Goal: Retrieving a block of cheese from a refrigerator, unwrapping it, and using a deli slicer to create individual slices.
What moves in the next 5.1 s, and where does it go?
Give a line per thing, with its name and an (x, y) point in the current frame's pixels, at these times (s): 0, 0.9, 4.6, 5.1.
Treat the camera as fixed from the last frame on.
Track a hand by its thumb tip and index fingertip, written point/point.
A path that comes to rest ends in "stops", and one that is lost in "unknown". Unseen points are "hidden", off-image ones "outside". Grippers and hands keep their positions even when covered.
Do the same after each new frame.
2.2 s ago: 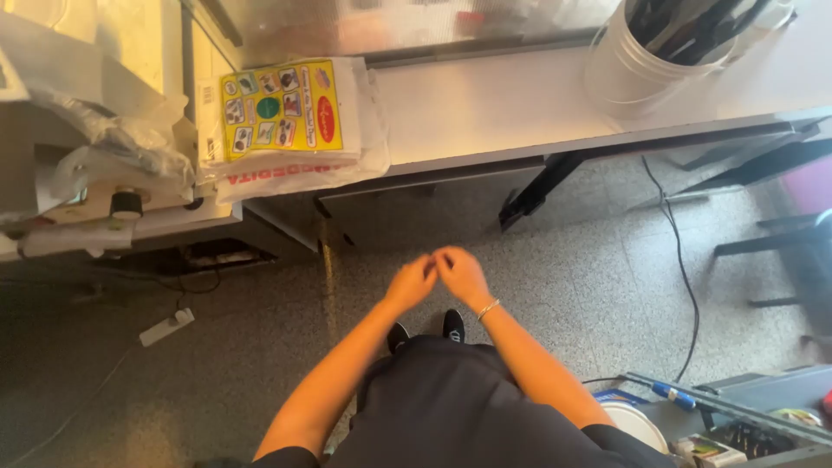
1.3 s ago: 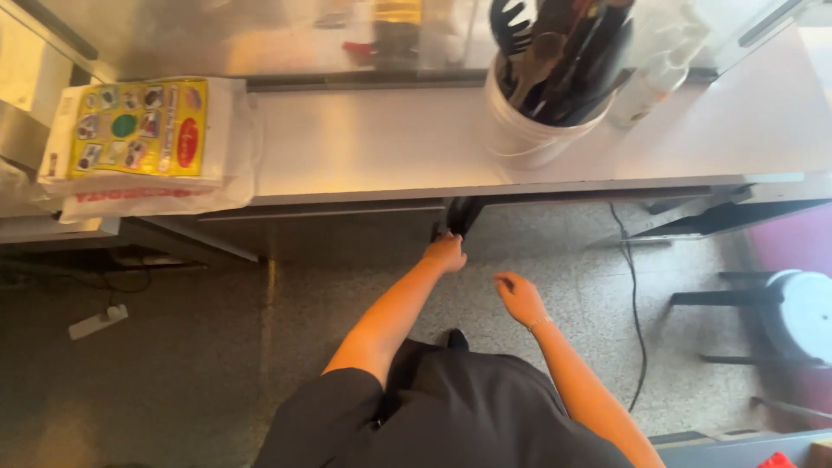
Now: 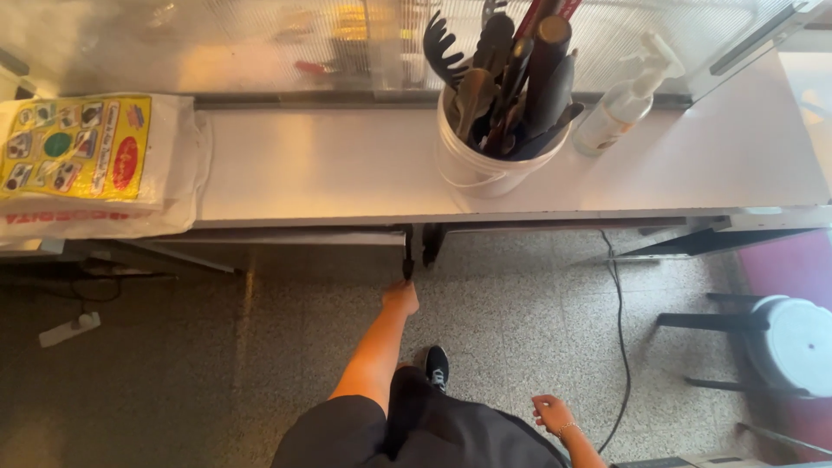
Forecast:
steel refrigerator door: (309, 256) (243, 355) (201, 320) (201, 320)
yellow cheese block: hidden hidden (288, 236) (298, 256)
left hand: (410, 299)/(409, 289) (283, 460)/outside (290, 255)/(299, 233) (312, 251)/(312, 245)
right hand: (535, 397)/(529, 401) (449, 346)/(452, 347) unknown

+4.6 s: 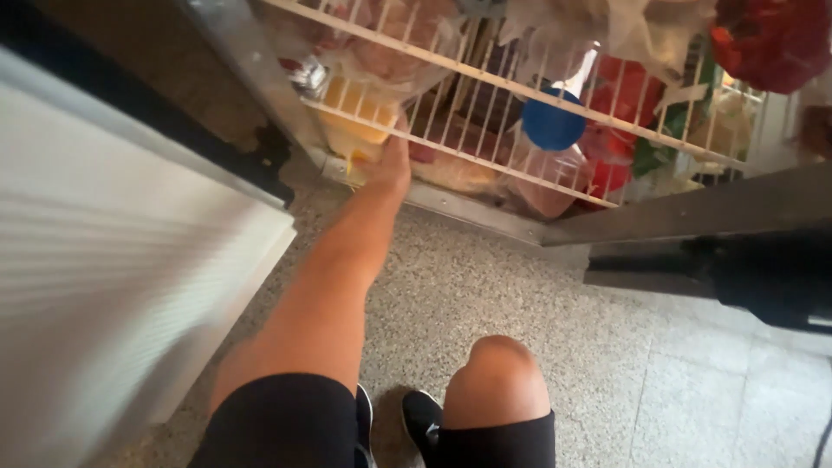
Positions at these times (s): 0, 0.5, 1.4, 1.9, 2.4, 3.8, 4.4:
steel refrigerator door: (117, 273) (117, 273) (117, 273) (117, 273) (176, 441) (407, 178) (374, 203)
yellow cheese block: (358, 117) (377, 161) hidden hidden hidden hidden hidden
left hand: (350, 156)/(380, 119) (410, 161)/(413, 148) unknown

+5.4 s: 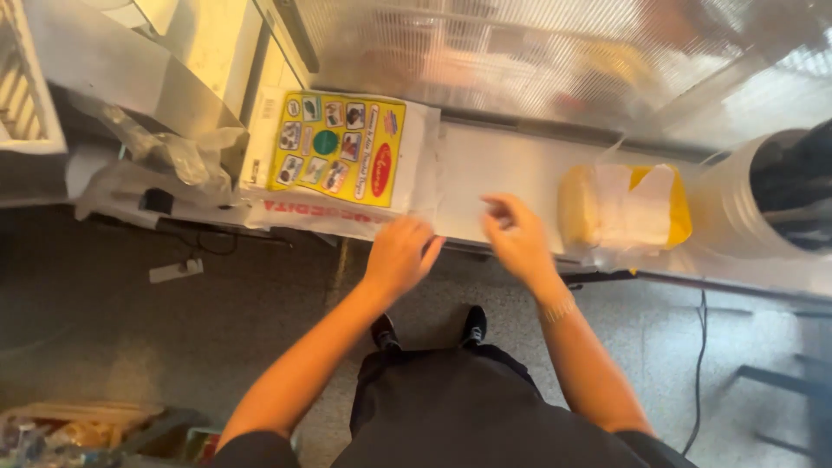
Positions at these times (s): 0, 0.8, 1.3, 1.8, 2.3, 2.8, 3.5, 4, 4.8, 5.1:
translucent plastic sheet: hidden (450, 171) (398, 132) (362, 158) (349, 141) (346, 177) (297, 237) (273, 284) (76, 342) outside
translucent plastic sheet: hidden (452, 171) (408, 132) (374, 159) (363, 143) (499, 151) (459, 185) (365, 190) (342, 148) (334, 158)
left hand: (441, 240)/(428, 243) (474, 228)/(479, 224) (313, 119)/(310, 123) (289, 146)/(284, 161) (351, 166)/(333, 174) (275, 162)/(270, 162) (221, 248)/(217, 247) (210, 295)/(208, 294) (36, 327)/(37, 327) outside/(10, 303)
right hand: (483, 217)/(484, 197) (479, 179)/(480, 167) (487, 157)/(500, 147) (454, 149)/(457, 157) (352, 184)/(360, 172) (559, 150)/(542, 147) (507, 160)/(543, 131) (284, 129)/(264, 99) (416, 164)/(440, 173) (394, 218)/(407, 216)

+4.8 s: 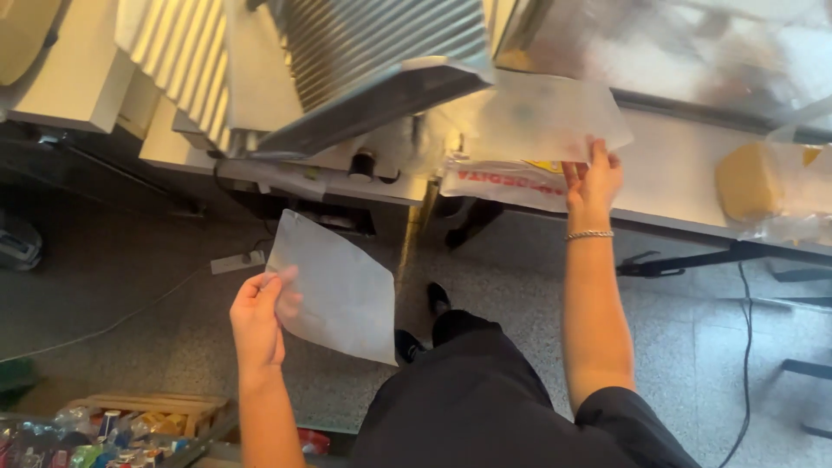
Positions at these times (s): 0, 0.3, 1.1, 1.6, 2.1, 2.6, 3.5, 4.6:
translucent plastic sheet: (334, 289) (277, 279) (202, 104) (217, 50) (236, 58) outside outside hidden
slicer pusher arm with black handle: (260, 65) (260, 65) (260, 65) (260, 65) (260, 65) (326, 37) outside hidden
left hand: (276, 278)/(275, 278) (255, 258)/(258, 252) (210, 70)/(213, 69) (246, 6)/outside (286, 79)/(290, 48) (207, 76)/(220, 65) (172, 79)/(187, 76) (441, 346)/(449, 336)
right hand: (604, 136)/(611, 149) (604, 183)/(620, 180) (312, 170)/(309, 154) (215, 107)/(236, 81) (228, 129)/(245, 101) (321, 1)/outside outside (624, 342)/(616, 336)

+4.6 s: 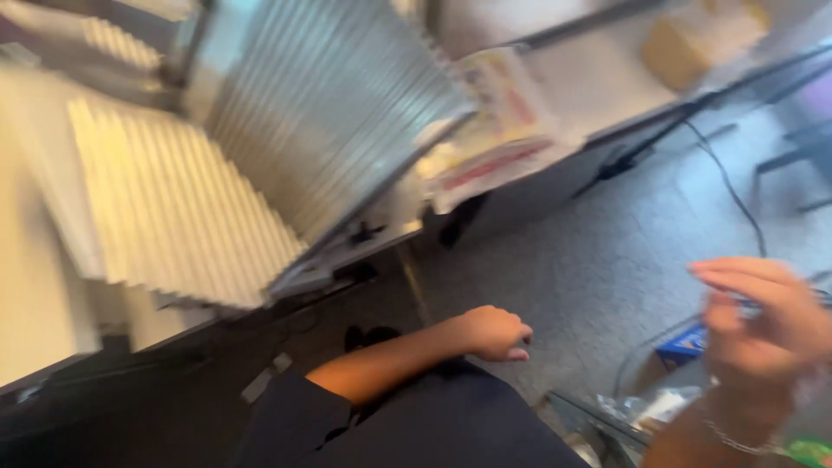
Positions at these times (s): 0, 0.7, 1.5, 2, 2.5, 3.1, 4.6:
yellow cheese block: (702, 39) (702, 39) (699, 28) (692, 23) outside (680, 47) (705, 23)
clear crinkled plastic wrap: hidden (697, 40) (683, 23) (702, 12) outside outside (634, 13)
left hand: (525, 357)/(522, 342) (695, 119)/(690, 108) outside/(648, 14) (744, 13)/outside (770, 17)/outside outside outside/(647, 32)
right hand: (718, 281)/(707, 279) (782, 124)/(780, 116) (747, 34)/(727, 16) (720, 33)/(715, 27) outside (708, 61)/(670, 29) (762, 15)/(746, 0)

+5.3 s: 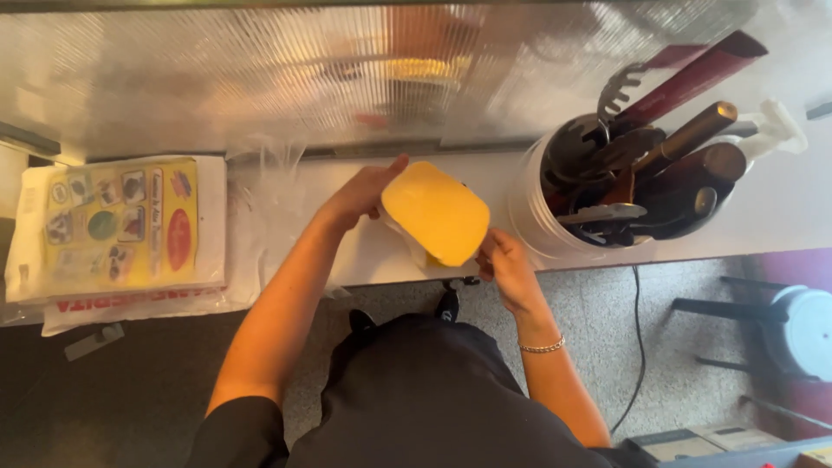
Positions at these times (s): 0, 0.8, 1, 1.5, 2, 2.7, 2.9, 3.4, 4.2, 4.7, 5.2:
yellow cheese block: (435, 216) (403, 248) (412, 242) (428, 222) (426, 220) (436, 213) (443, 209) (430, 198) (391, 353) (239, 128) hidden
left hand: (409, 157)/(410, 191) (422, 181)/(410, 208) (416, 172)/(403, 200) (424, 169)/(421, 188) (413, 186)/(413, 185) (406, 187)/(407, 186) (412, 179)/(413, 179) (416, 206)/(402, 191) (339, 269)/(341, 285) outside outside
right hand: (479, 237)/(478, 253) (442, 270)/(450, 289) (462, 259)/(461, 277) (469, 240)/(471, 269) (462, 243)/(469, 269) (461, 264)/(486, 218) (429, 271)/(482, 225) (434, 268)/(486, 207) (495, 204)/(474, 187) (298, 145)/(307, 128) unknown

